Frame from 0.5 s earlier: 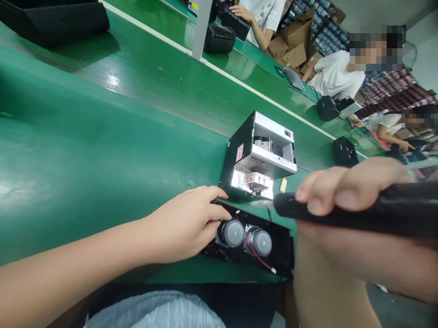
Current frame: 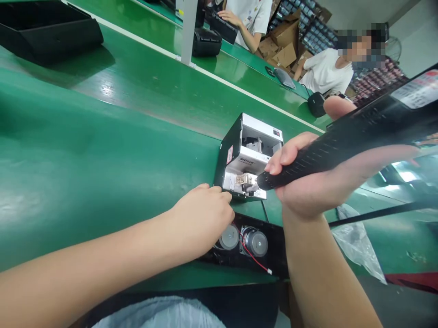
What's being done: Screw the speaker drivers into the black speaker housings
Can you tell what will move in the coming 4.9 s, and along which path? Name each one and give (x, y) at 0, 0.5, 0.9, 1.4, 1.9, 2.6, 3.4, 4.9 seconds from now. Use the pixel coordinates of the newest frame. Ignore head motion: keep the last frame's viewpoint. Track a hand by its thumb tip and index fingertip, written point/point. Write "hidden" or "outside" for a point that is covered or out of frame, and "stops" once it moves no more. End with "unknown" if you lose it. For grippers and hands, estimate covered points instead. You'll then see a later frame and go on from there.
black electric screwdriver: (352, 137) (371, 189) (323, 191) (293, 188) (346, 148) (380, 135) (384, 170) (363, 136)
left hand: (212, 224)/(218, 229) (252, 141)/(248, 149) (211, 173)/(223, 175) (197, 207)/(219, 190) (217, 226)/(218, 234) (250, 137)/(248, 148) (199, 294)/(225, 198) (211, 229)/(213, 233)

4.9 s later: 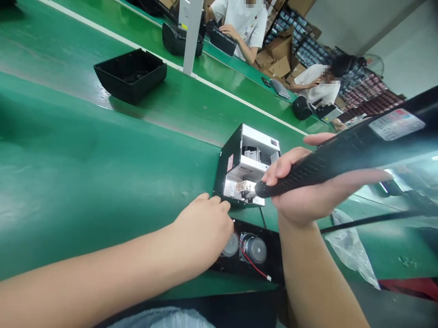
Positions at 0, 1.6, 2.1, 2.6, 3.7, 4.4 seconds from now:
black electric screwdriver: (349, 152) hidden hidden (333, 223) (286, 207) (298, 219)
black speaker housing with two drivers: (243, 250) (242, 247) (242, 248) (238, 246) (235, 243) (229, 243)
left hand: (212, 234)/(214, 238) (236, 231)/(227, 231) (231, 225)/(237, 221) (218, 226)/(228, 214) (197, 272)/(221, 224) (194, 278)/(219, 221)

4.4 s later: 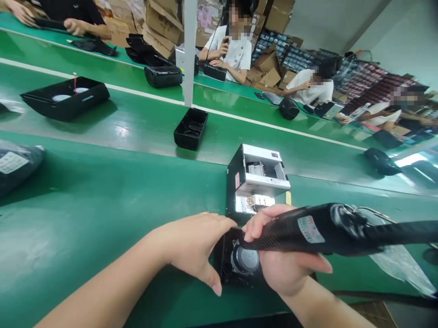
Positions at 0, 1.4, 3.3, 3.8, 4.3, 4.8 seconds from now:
black electric screwdriver: (305, 231) (337, 278) (267, 327) (304, 282) (323, 272) (335, 282)
black speaker housing with two drivers: (250, 260) (259, 259) (259, 264) (258, 262) stops
left hand: (222, 299)/(237, 238) (223, 303)/(237, 238) (225, 297)/(235, 246) (225, 297)/(234, 245) (222, 293)/(238, 241) (221, 290)/(237, 240)
right hand: (327, 254)/(264, 214) (381, 285)/(358, 237) outside (341, 285)/(293, 236) (396, 279)/(317, 234) outside/(323, 251)

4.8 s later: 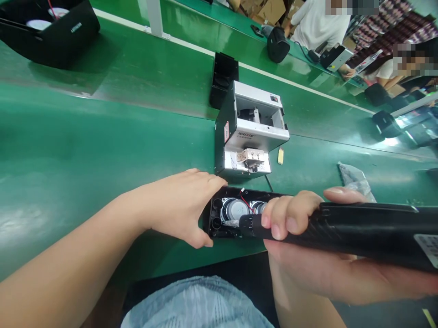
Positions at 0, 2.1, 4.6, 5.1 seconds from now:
black electric screwdriver: (342, 230) outside hidden (332, 245)
black speaker housing with two drivers: (246, 214) (236, 218) (246, 213) (246, 213)
empty black speaker housing: (224, 79) (224, 79) (85, 163) (80, 176)
left hand: (207, 242)/(223, 198) (219, 234)/(213, 227) (71, 224)/(76, 222) (217, 258)/(199, 205)

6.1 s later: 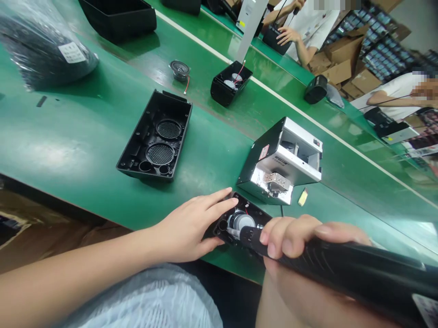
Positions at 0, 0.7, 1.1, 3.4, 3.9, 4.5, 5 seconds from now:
black electric screwdriver: (342, 266) (331, 267) (338, 272) (316, 272) (332, 250) outside outside
black speaker housing with two drivers: (250, 231) (249, 231) (249, 230) (251, 232) (250, 231) (247, 225) (248, 220)
left hand: (218, 238)/(238, 201) (221, 240)/(239, 200) (220, 239)/(238, 200) (220, 241)/(239, 202) (219, 227)/(237, 201) (225, 217)/(223, 217) (227, 217)/(222, 221)
right hand: outside/(326, 235) (420, 305)/(333, 243) (428, 315)/(337, 251) (300, 246)/(286, 219) outside/(324, 217) unknown

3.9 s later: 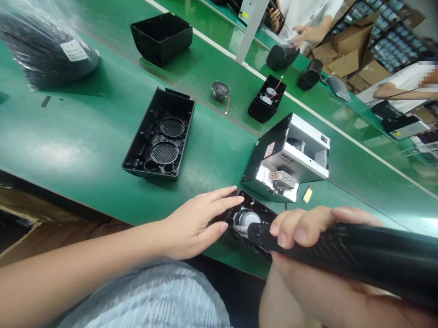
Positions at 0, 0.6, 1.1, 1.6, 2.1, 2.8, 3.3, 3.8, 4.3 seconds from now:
black electric screwdriver: (346, 251) outside outside hidden (343, 267) (357, 272) (365, 277) (365, 312) (402, 224)
left hand: (225, 225)/(242, 199) (229, 215)/(228, 215) (232, 215)/(227, 218) (220, 233)/(244, 184) (224, 236)/(251, 190) (223, 235)/(251, 189) (223, 236)/(251, 189) (227, 242)/(249, 189) (224, 236)/(244, 186)

